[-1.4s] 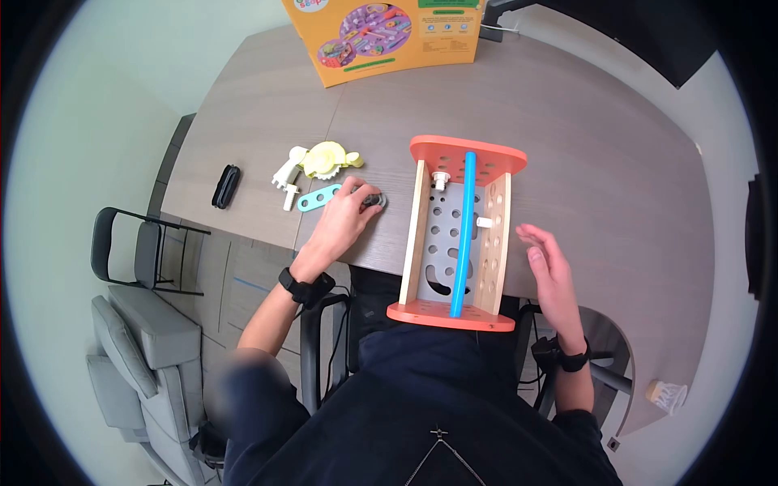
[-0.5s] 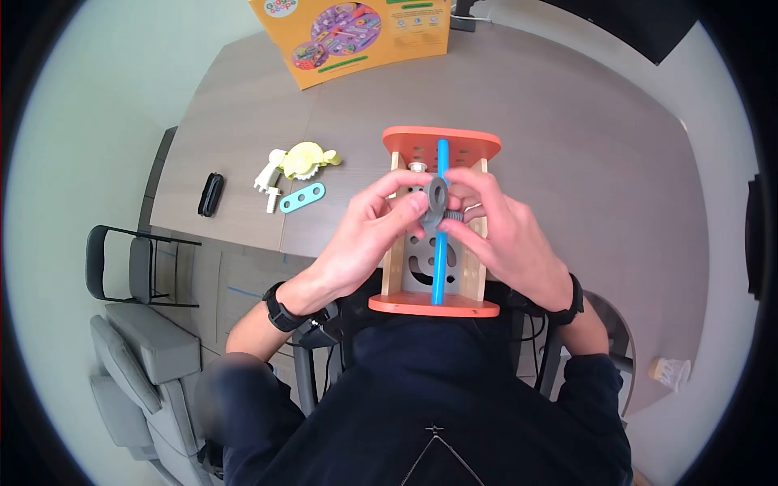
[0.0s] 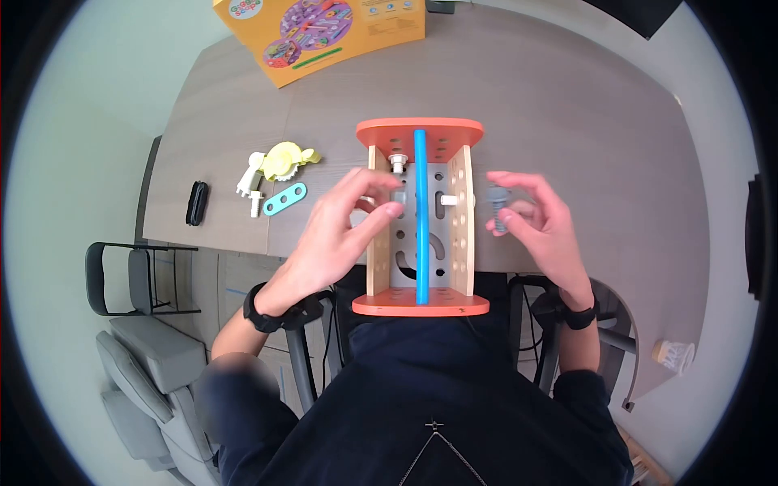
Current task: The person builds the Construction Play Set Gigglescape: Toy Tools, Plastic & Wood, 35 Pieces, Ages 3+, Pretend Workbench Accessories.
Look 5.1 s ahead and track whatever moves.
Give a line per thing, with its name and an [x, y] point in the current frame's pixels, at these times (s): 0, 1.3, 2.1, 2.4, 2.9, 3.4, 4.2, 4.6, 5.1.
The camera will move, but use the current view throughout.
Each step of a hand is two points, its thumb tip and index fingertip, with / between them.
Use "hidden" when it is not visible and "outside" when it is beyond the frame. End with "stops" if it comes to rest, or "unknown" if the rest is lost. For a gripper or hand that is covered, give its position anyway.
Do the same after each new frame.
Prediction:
gray toy bolt: [498, 208] [476, 244] stops
gray round toy nut: [399, 200] [452, 242] stops
left hand: [397, 209]/[396, 187] [445, 251]/[445, 234] [451, 253]/[441, 240] [450, 253]/[444, 238] [448, 253]/[449, 237] [450, 254]/[443, 238] stops
right hand: [500, 214]/[497, 184] [475, 250]/[474, 237] [483, 249]/[480, 241] [485, 235]/[479, 253] [489, 250]/[483, 239] [487, 249]/[486, 238] [483, 250]/[481, 239] [488, 240]/[480, 242] [485, 244]/[482, 241]

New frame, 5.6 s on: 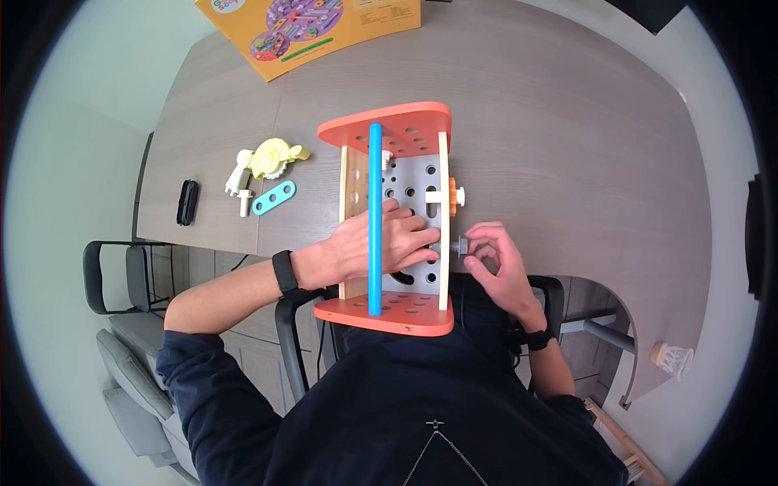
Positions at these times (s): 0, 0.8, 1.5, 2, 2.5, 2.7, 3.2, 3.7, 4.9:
right hand: [467, 250]/[468, 236] [462, 243]/[460, 244] [462, 249]/[462, 244] [460, 252]/[460, 250] [462, 246]/[460, 249] [463, 244]/[454, 246] [454, 251]/[452, 242] [452, 256]/[453, 244] [443, 270]/[448, 232]

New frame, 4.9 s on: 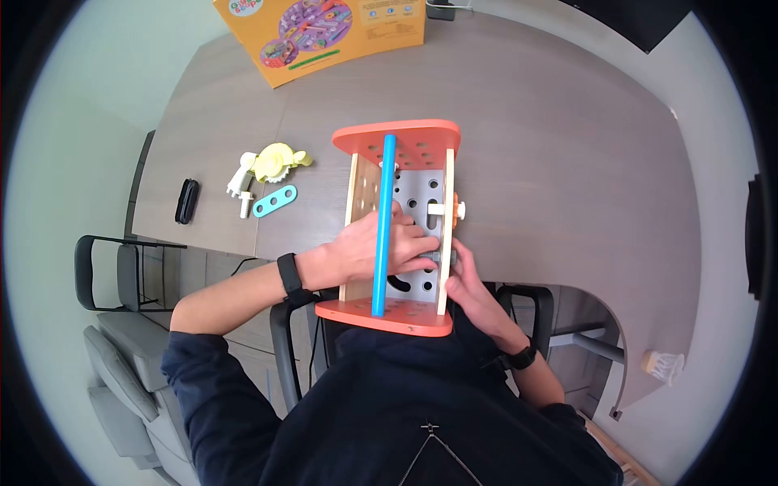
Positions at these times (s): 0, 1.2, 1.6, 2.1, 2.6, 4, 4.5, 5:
wooden toy workbench with orange ends: [396, 226] [408, 165] [386, 179] [375, 182] stops
gray toy bolt: hidden [451, 224] [420, 227] [404, 234] stops
white toy bolt: [244, 204] [244, 204] [244, 204] [244, 202] [256, 166] [449, 187] stops
left hand: [429, 264]/[423, 246] [291, 181]/[321, 170] [294, 202]/[304, 186] [247, 209]/[238, 212] [262, 186]/[264, 176] [451, 199]/[448, 146] [454, 207]/[447, 117] [447, 215]/[444, 122]
right hand: [445, 274]/[449, 239] [461, 223]/[423, 208] [435, 229]/[393, 215] [425, 228]/[382, 216] [475, 208]/[456, 188] [451, 183]/[459, 161] [450, 186]/[456, 170] [444, 187]/[444, 171]

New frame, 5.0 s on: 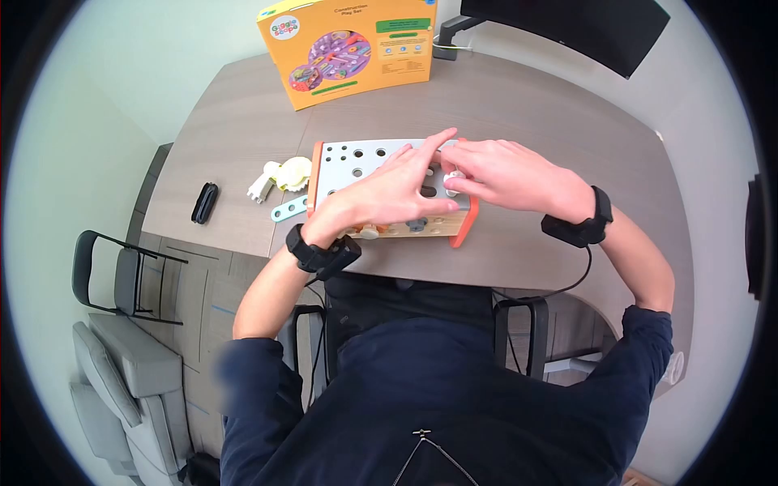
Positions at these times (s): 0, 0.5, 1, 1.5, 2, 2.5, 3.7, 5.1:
left hand: [454, 204]/[451, 132] [455, 204]/[448, 132] [456, 195]/[449, 123] [458, 209]/[449, 122] [453, 195]/[447, 123] [435, 195]/[454, 131] [445, 196]/[454, 141] [417, 185]/[449, 119]
right hand: [451, 180]/[451, 171] [457, 186]/[455, 182] [451, 174]/[461, 165] [456, 191]/[450, 188] [451, 177]/[464, 171] [453, 191]/[449, 182] [453, 177]/[457, 170] [455, 186]/[455, 181]

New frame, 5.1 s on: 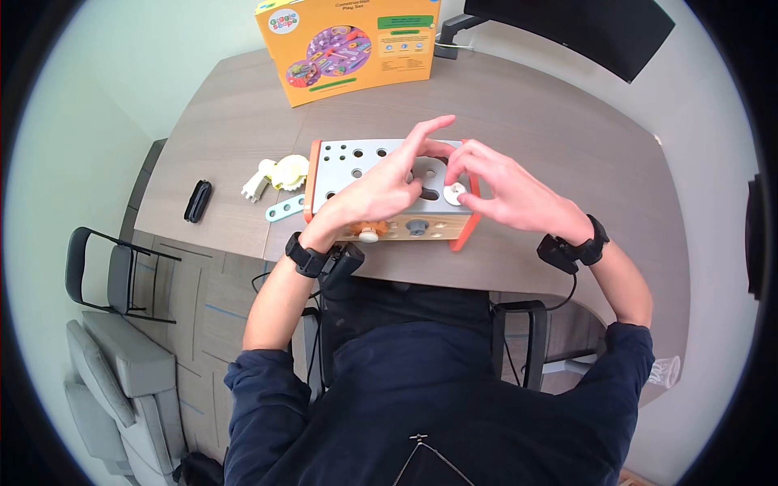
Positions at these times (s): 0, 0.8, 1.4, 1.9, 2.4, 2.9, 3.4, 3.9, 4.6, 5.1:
yellow toy circular saw: [286, 174] [286, 174] [286, 174] [286, 174] [288, 173] [284, 95] [327, 127] [333, 150] [338, 152] [340, 148]
left hand: [419, 188]/[454, 121] [416, 190]/[451, 126] [461, 222]/[473, 147] [445, 185]/[451, 140] [258, 186]/[253, 159] [302, 122]/[308, 114] [333, 141]/[331, 124] [342, 159]/[335, 114] [343, 156]/[338, 124] [285, 221]/[281, 197]
right hand: [459, 191]/[459, 185] [460, 202]/[462, 188] [454, 190]/[467, 190] [452, 182]/[477, 188] [456, 180]/[481, 187] [430, 155]/[467, 168] [307, 52]/[333, 90] [282, 107]/[312, 140] [300, 115]/[319, 136] [305, 114]/[320, 128]

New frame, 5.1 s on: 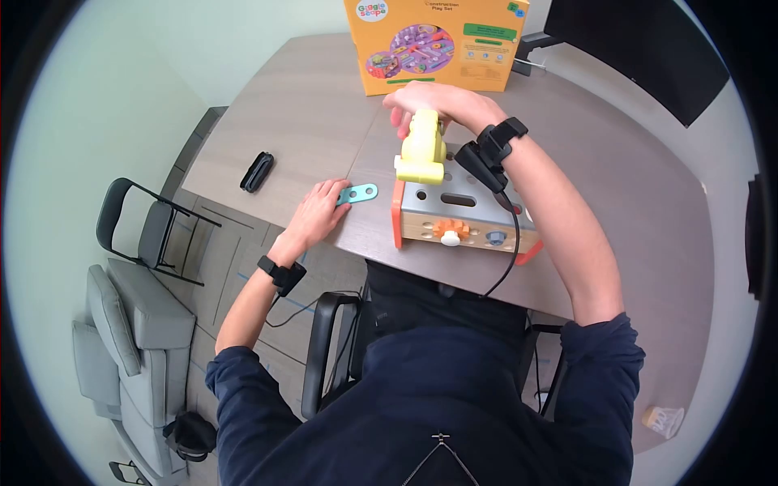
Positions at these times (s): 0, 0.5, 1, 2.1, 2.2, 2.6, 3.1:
yellow toy circular saw: [422, 146] [424, 148] [422, 147] [426, 146] [428, 147] [428, 171] [430, 162]
teal three-hole strip: [355, 193] [393, 181] [424, 194] stops
left hand: [347, 207]/[347, 182] [382, 189]/[377, 148] [409, 205]/[402, 148] [417, 231]/[403, 162] [419, 230]/[405, 165] [414, 224]/[404, 163] [417, 229]/[413, 181]
right hand: [391, 105]/[401, 122] [388, 105]/[399, 125] [388, 104]/[399, 123] [435, 102]/[426, 113] [441, 105]/[429, 114] [430, 148]/[427, 115] [437, 127]/[431, 114]

